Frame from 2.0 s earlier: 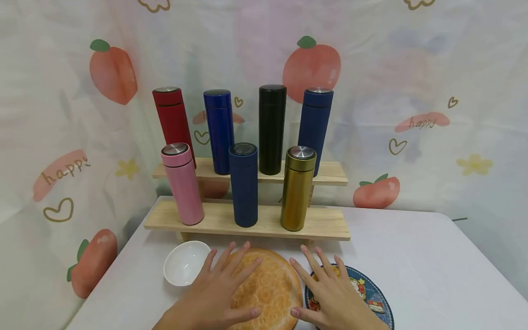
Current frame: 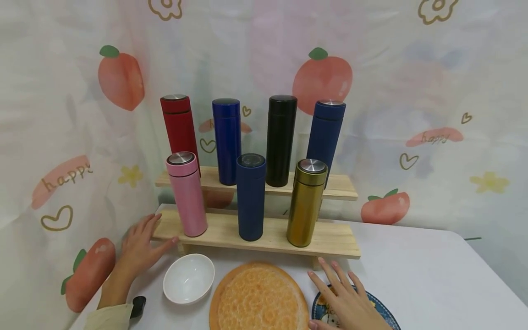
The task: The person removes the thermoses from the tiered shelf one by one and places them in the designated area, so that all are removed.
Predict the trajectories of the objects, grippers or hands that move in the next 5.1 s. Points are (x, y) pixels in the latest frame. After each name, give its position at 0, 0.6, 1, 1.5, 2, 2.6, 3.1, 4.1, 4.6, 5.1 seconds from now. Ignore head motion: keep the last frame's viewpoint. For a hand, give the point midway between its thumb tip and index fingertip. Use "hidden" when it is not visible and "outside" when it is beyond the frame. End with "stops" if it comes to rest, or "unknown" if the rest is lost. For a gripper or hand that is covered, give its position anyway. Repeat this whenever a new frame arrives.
gold thermos: (306, 203) (306, 203) (306, 203) (306, 204) (306, 205) (339, 191) (379, 188) (375, 214) (370, 207) (368, 203)
right hand: (316, 292) (321, 240) (328, 203) (321, 199) (311, 207) (344, 193) (383, 190) (379, 214) (376, 209) (375, 204)

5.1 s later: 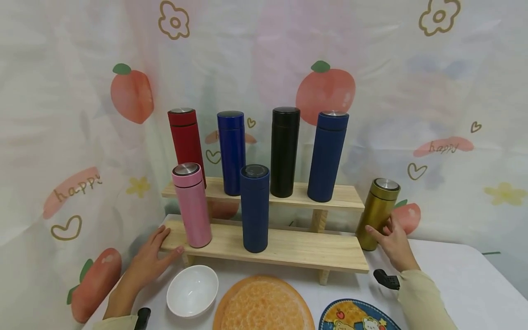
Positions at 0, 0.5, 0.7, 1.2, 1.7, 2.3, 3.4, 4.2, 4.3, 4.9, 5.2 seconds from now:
navy thermos with dark lid: (255, 208) (255, 208) (255, 208) (255, 208) (255, 208) (255, 208) (256, 208) (272, 207) (276, 206) (301, 197) (311, 196)
right hand: (384, 215) (384, 215) (394, 208) (404, 196) (369, 182) (308, 188) (267, 210) (283, 209) (288, 208) (313, 200) (324, 198)

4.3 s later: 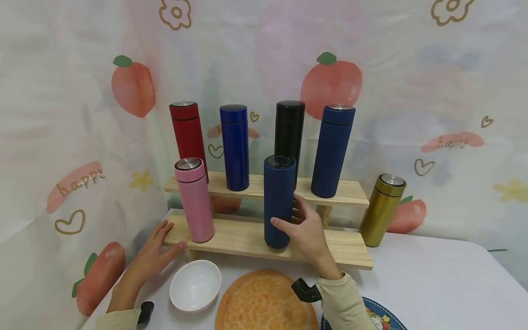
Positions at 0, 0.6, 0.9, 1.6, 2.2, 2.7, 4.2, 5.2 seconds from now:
navy thermos with dark lid: (279, 202) (305, 194) (315, 193) (353, 188) (387, 190) (413, 198) (413, 218) (409, 212)
right hand: (291, 204) (317, 196) (328, 195) (362, 190) (397, 192) (421, 199) (421, 221) (417, 216)

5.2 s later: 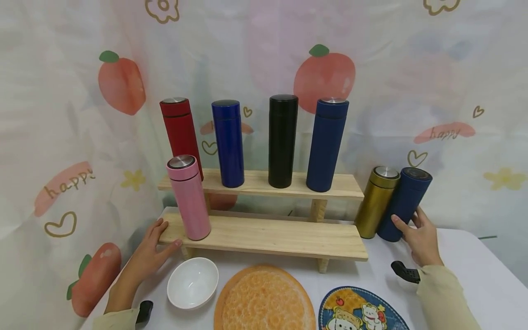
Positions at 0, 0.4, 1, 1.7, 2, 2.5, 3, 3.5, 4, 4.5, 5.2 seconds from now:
right hand: (411, 207) (417, 203) (423, 199) (345, 197) (311, 199) (270, 200) (246, 198) (227, 200) (207, 197) (199, 195) (201, 197)

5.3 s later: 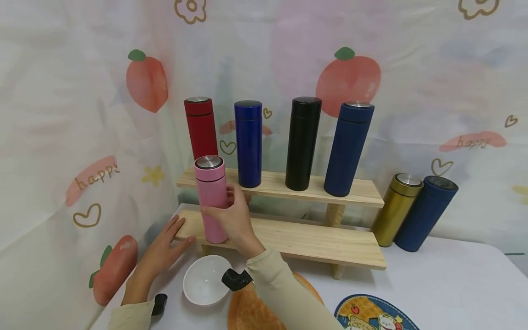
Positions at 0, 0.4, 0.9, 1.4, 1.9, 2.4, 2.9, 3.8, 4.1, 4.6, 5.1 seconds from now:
pink thermos: (213, 199) (222, 200) (243, 202) (267, 206) (289, 210) (315, 211) (343, 212) (387, 212) (407, 215) (434, 223) (457, 230)
right hand: (221, 195) (231, 197) (252, 198) (276, 202) (299, 207) (325, 208) (352, 207) (397, 207) (417, 210) (440, 218) (466, 224)

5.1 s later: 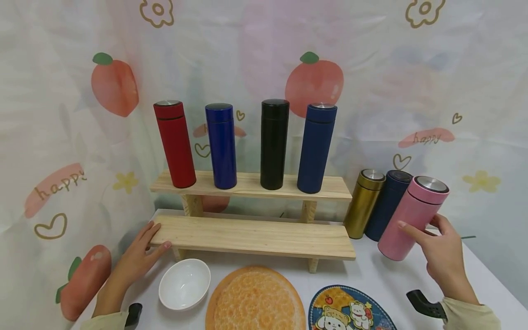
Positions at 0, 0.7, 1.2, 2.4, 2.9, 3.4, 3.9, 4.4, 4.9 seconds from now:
pink thermos: (412, 218) (426, 220) (417, 215) (408, 207) stops
right hand: (422, 213) (437, 216) (432, 214) (426, 208) (439, 205) (449, 189) (424, 173) (372, 166) (342, 156)

